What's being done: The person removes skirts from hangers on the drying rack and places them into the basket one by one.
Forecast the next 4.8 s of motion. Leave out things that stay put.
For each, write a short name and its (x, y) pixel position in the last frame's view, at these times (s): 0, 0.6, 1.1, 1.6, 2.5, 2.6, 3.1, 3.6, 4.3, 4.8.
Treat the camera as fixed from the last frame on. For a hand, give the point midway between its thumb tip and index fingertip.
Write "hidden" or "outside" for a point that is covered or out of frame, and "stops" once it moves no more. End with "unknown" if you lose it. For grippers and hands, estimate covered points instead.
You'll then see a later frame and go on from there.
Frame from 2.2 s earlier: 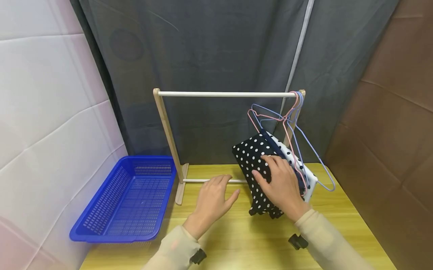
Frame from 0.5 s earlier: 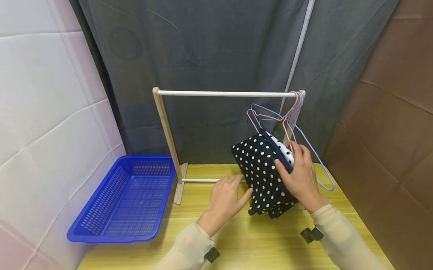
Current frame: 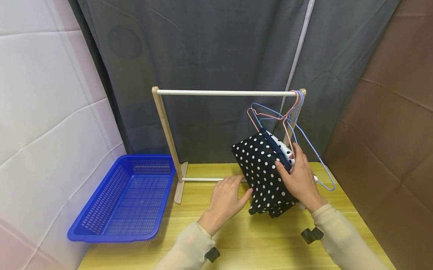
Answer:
pink wire hanger: (281, 128) (282, 129) (282, 128) (282, 128) (280, 127) (279, 127) (275, 127) (271, 127) (266, 127) (261, 127)
left hand: (238, 182) (238, 182) (238, 183) (237, 184) (232, 186) stops
right hand: (275, 152) (276, 151) (276, 153) (277, 155) (276, 154) (276, 154) (273, 153) (269, 153) (266, 152) (260, 152)

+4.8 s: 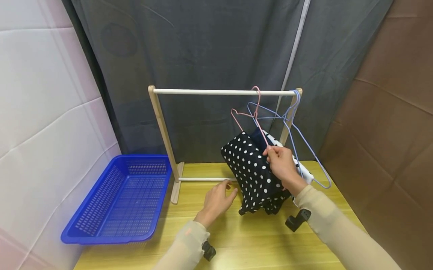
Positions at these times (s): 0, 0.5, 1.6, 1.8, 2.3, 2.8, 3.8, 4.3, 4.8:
black skirt with white polka dots: (252, 170) (249, 170) (238, 170) (235, 170) (229, 171) (229, 172) (230, 174) (230, 175) (228, 177)
pink wire hanger: (256, 126) (253, 126) (239, 125) (235, 125) (229, 127) (227, 128) (225, 132) stops
left hand: (225, 185) (223, 186) (214, 180) (213, 180) (208, 181) stops
right hand: (256, 151) (252, 150) (240, 149) (236, 150) (232, 150) (233, 150) stops

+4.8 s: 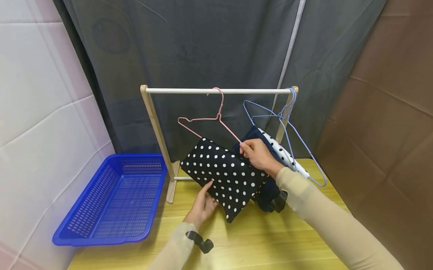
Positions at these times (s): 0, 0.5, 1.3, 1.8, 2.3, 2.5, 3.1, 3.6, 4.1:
black skirt with white polka dots: (224, 175) (221, 178) (217, 178) (217, 180) (218, 180) (218, 180) (214, 182) (212, 183) (207, 184)
left hand: (206, 181) (197, 179) (191, 176) (193, 180) (193, 178) (193, 178) (186, 180) (185, 183) (178, 186)

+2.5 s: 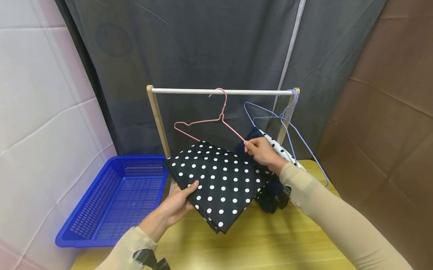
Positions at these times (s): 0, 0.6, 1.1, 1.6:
black skirt with white polka dots: (218, 182) (214, 184) (211, 185) (206, 186)
left hand: (192, 180) (185, 182) (184, 185) (177, 187)

